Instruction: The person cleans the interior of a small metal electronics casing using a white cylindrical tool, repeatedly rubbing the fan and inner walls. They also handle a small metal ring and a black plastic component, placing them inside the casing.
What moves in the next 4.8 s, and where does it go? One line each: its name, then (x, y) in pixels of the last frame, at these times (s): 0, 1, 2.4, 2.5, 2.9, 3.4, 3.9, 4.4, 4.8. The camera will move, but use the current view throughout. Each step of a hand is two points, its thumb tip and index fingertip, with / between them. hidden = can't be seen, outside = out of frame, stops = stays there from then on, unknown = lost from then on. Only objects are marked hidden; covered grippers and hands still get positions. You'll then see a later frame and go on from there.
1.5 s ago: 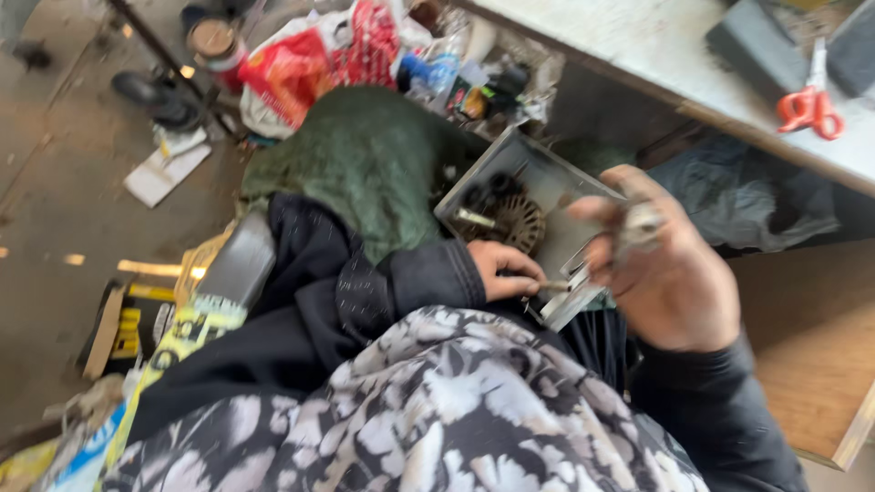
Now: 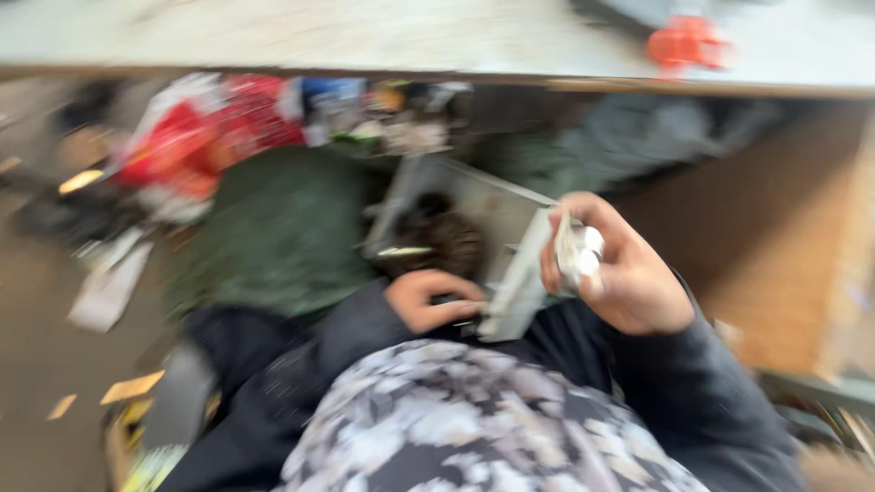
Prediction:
open grey metal casing with fan rotor: (462, 246) (473, 248) (563, 302) (571, 306) (543, 250) (541, 233) (567, 247) (567, 248) (557, 248)
thin whitish cylindrical stick: hidden (485, 278) hidden hidden (537, 257) (553, 246) (582, 254) (578, 253) (575, 252)
red and white printed sack: (212, 134) (212, 134) (212, 134) (212, 134) (212, 134) (238, 181) (283, 224) (271, 229) (260, 233)
left hand: (468, 311)/(478, 302) (471, 292)/(478, 280) (610, 247)/(625, 221) (648, 227)/(668, 198) (323, 129)/(328, 114) (315, 211)/(316, 203) (308, 212)/(306, 203) (135, 176)/(118, 166) (204, 211)/(220, 222)
right hand: (589, 280)/(552, 217) (560, 262)/(561, 219) (569, 274)/(584, 267) (574, 274)/(592, 268) (555, 265)/(552, 244) (574, 260)/(564, 247) (595, 250)/(599, 236) (598, 258)/(599, 245) (592, 266)/(585, 258)

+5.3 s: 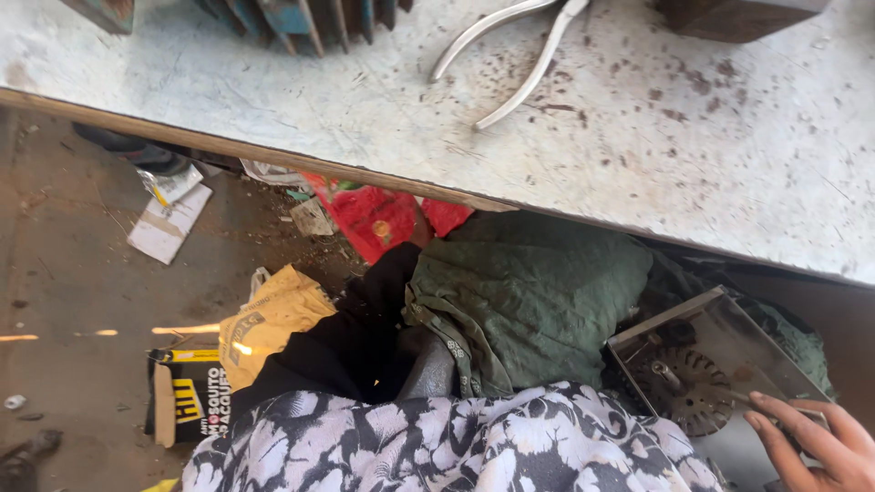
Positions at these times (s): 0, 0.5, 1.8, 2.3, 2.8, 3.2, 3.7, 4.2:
open grey metal casing with fan rotor: (714, 385) (745, 411) (691, 425) (594, 379) (611, 374) (606, 368) (609, 379) (615, 384)
thin whitish cylindrical stick: (736, 396) (759, 409) hidden hidden hidden hidden hidden hidden
red and white printed sack: (383, 216) (370, 221) (367, 188) stops
left hand: (449, 234)/(420, 203) (338, 162)/(329, 153) (604, 412)/(624, 365) (539, 387)/(544, 371) (545, 391)/(558, 380) (539, 393)/(548, 383) (551, 400)/(558, 385) (562, 405)/(572, 383)
right hand: (762, 426)/(752, 415) (777, 433)/(785, 416) (673, 462)/(672, 437) (603, 484)/(594, 455) (612, 465)/(614, 435) (611, 463)/(614, 435) (606, 472)/(610, 439) (604, 466)/(611, 437)

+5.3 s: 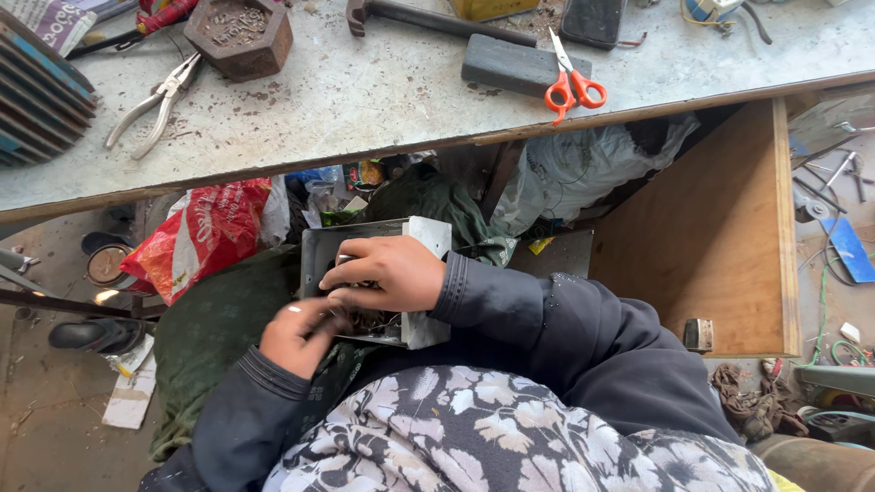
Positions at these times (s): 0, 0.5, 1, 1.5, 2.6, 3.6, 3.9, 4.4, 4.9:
open grey metal casing with fan rotor: (372, 284) (370, 279) (364, 280) (365, 280) (373, 276) (412, 271) (418, 283) (453, 268) (399, 283)
shiny metal ring fitting: hidden hidden (347, 249) (352, 249) (351, 246) (389, 275) (429, 256) (423, 258) (367, 281)
left hand: (335, 319)/(340, 304) (332, 330)/(345, 314) (340, 318)/(339, 303) (344, 323)/(352, 309) (363, 327)/(365, 311) (415, 281)/(411, 248) (390, 270)/(385, 245) (388, 257)/(384, 239) (344, 282)/(334, 266)
right hand: (337, 302)/(326, 284) (338, 299)/(327, 286) (338, 286)/(327, 274) (342, 284)/(331, 272) (340, 283)/(330, 269) (401, 297)/(359, 256) (428, 283)/(408, 231) (422, 285)/(407, 229) (368, 305)/(331, 264)

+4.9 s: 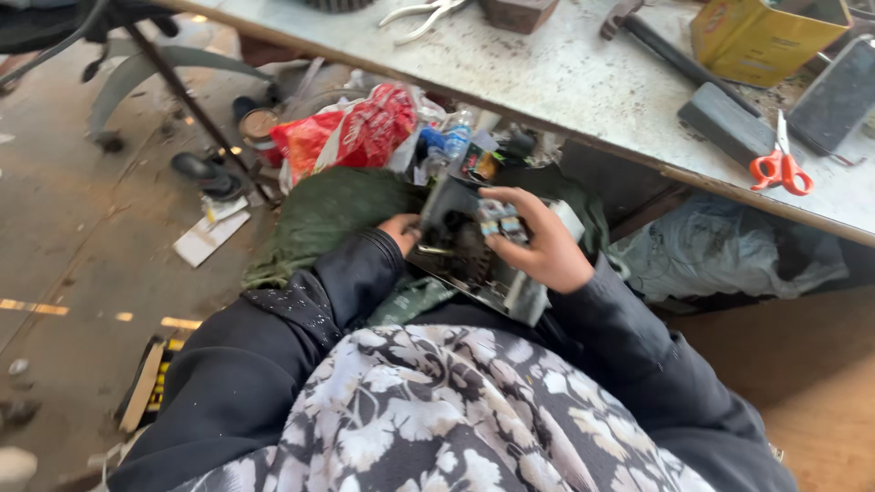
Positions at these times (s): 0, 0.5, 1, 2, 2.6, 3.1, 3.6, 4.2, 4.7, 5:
open grey metal casing with fan rotor: (485, 250) (418, 229) (364, 222) (356, 196) (367, 216) (364, 213) (370, 224) (377, 228) stops
shiny metal ring fitting: (502, 221) (443, 216) (397, 120) (441, 141) (447, 133) (417, 133) (443, 127) hidden hidden hidden
white plastic bag with purple print: hidden hidden (338, 49) (404, 104) (402, 92) (379, 88) (382, 96) (382, 96) (394, 98) (393, 96)
left hand: (421, 230)/(419, 213) (352, 243)/(339, 241) (299, 251)/(283, 258) (325, 233)/(311, 201) (327, 265)/(305, 230) (322, 261)/(303, 230) (330, 275)/(308, 243) (338, 280)/(315, 249) (338, 285)/(316, 257) (339, 284)/(317, 258)
right hand: (490, 240)/(483, 192) (444, 240)/(417, 203) (405, 120)/(384, 98) (428, 133)/(436, 114) (431, 124)/(443, 111) (405, 122)/(402, 113) (437, 117)/(438, 112) (444, 104)/(437, 87) (437, 124)/(434, 116) (428, 130)/(423, 127)

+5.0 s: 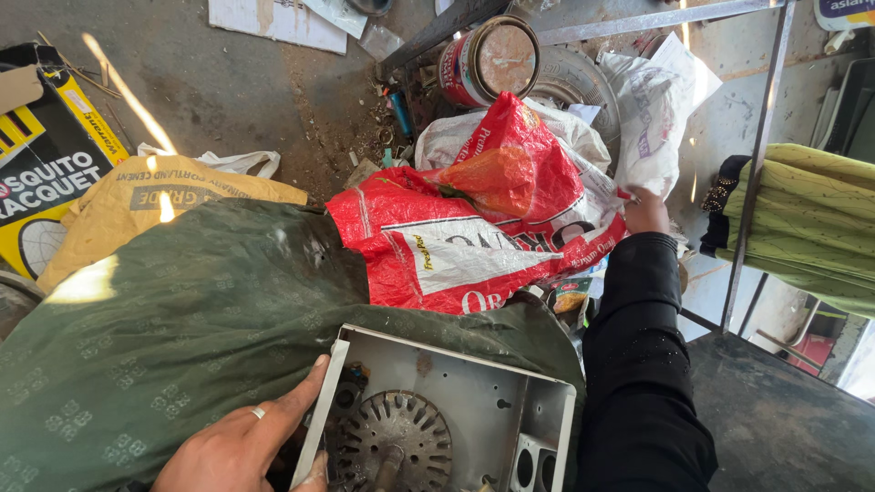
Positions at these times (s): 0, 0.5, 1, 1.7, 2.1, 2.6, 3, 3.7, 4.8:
open grey metal casing with fan rotor: (442, 424) (436, 432) (446, 427) (447, 428) (452, 426) (446, 419) (439, 425) (476, 471) outside
white plastic bag with purple print: (651, 126) (664, 155) (660, 171) (583, 292) (584, 276) (608, 282) (599, 291) outside outside
left hand: (312, 462)/(314, 367) (302, 464)/(308, 367) (316, 458)/(315, 353) (327, 433)/(330, 327) (329, 426)/(335, 325) (319, 421)/(329, 321) (310, 428)/(316, 328) (338, 446)/(340, 339) outside
right hand: (623, 192)/(621, 176) (644, 215)/(672, 207) (650, 239)/(649, 237) (610, 256)/(612, 258) (558, 302)/(555, 289) (547, 258)/(569, 250) (556, 269)/(577, 262) (607, 283)/(613, 255) outside

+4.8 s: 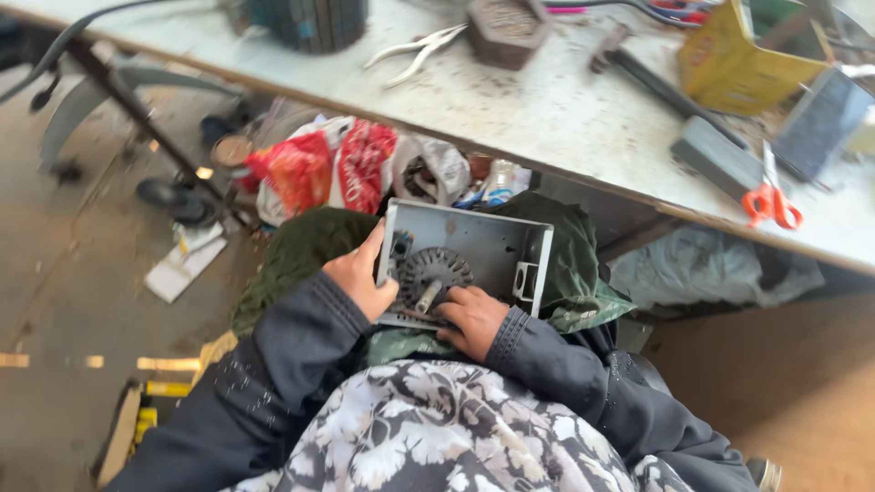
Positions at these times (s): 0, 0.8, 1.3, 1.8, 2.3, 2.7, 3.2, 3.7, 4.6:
open grey metal casing with fan rotor: (462, 271) (532, 313) (572, 310) (536, 302) (550, 325) (567, 324) (567, 323) (553, 321) (532, 323)
thin whitish cylindrical stick: hidden hidden (559, 342) (581, 329) (601, 359) (611, 347) (524, 369) hidden hidden
left hand: (388, 278)/(382, 217) (467, 276)/(474, 231) (521, 319)/(549, 294) (508, 353)/(521, 353) (514, 375)/(529, 369) (523, 349)/(539, 340) (520, 374)/(538, 362) (520, 344)/(549, 322) (527, 336)/(557, 313)
right hand: (442, 336)/(437, 315) (587, 361)/(583, 339) (594, 353)/(596, 340) (628, 359)/(635, 349) (638, 384)/(636, 365) (636, 385)/(633, 372) (564, 387)/(564, 370) (572, 373)/(584, 364) (584, 380)/(600, 374)

